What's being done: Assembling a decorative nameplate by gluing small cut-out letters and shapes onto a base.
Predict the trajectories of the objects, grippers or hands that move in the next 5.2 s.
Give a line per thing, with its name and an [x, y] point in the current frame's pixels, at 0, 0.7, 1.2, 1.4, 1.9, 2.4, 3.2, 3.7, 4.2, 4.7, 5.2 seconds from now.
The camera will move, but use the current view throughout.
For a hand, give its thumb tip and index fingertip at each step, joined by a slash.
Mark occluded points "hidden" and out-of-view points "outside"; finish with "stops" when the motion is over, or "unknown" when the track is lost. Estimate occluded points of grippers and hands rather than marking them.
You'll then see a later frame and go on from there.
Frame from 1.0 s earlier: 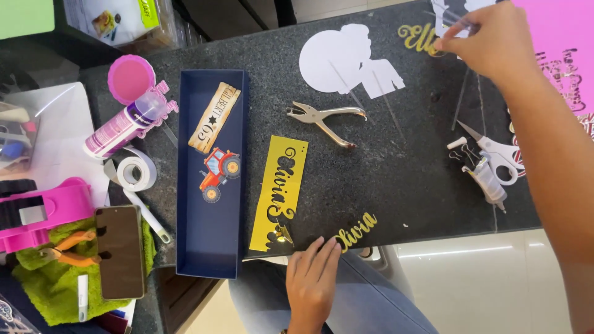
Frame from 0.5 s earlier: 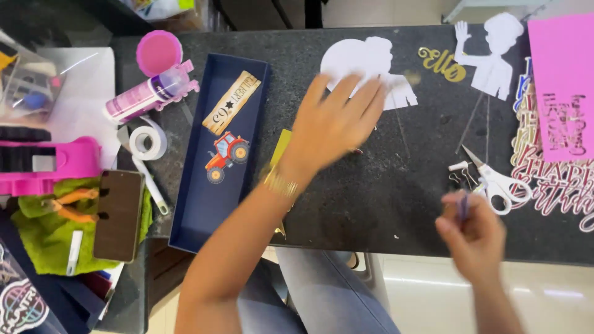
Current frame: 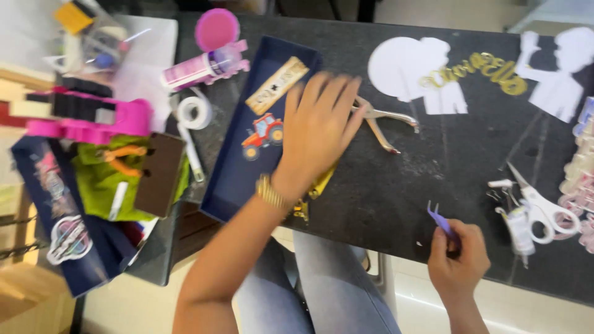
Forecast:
gold card sheet with cut-out letter holes: [317, 181] [280, 228] [41, 194] [66, 141] [81, 75] hidden hidden hidden hidden hidden hidden
purple tweezers: [442, 224] [434, 201] [433, 205] [433, 205] [434, 209] [429, 211] [425, 207] [424, 207] [426, 206] [427, 205] [416, 223]
beige Gilbert 65 label: [277, 85] [277, 85] [277, 85] [277, 85] [277, 85] [277, 85] [277, 85] [277, 85] [278, 87] [287, 86] [246, 113]
left hand: [364, 104]/[358, 82] [319, 219]/[309, 194] [158, 172]/[123, 134] [152, 141]/[133, 103] [97, 84]/[101, 45] [129, 81]/[122, 55] [251, 168]/[227, 147] [252, 164]/[238, 156] [255, 124]/[239, 106] [268, 119]/[253, 108] [210, 157]/[213, 146]
right hand: [444, 228]/[443, 226] [428, 210]/[441, 201] [427, 216]/[441, 207] [429, 217]/[437, 207] [432, 219]/[437, 209] [430, 224]/[433, 214] [434, 233]/[433, 224] [434, 232]/[431, 226] [437, 232]/[434, 225] [439, 232]/[434, 226] [410, 231]/[406, 227]

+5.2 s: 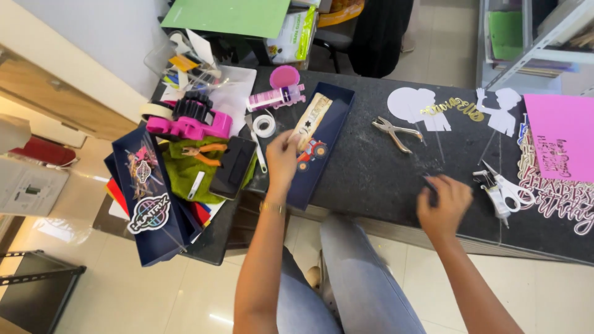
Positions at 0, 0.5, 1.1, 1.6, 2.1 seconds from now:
beige Gilbert 65 label: [311, 120] [253, 279] [277, 232] [303, 220] [358, 256]
small clear plastic piece: hidden [325, 120] [319, 124] [316, 115] [346, 234]
left hand: [298, 135]/[300, 130] [247, 299]/[252, 292] [258, 251]/[257, 248] [273, 226]/[266, 218] [325, 254]/[320, 247]
right hand: [429, 188]/[427, 181] [326, 131]/[316, 118] [328, 123]/[319, 115] [308, 121]/[306, 119] [363, 243]/[344, 240]

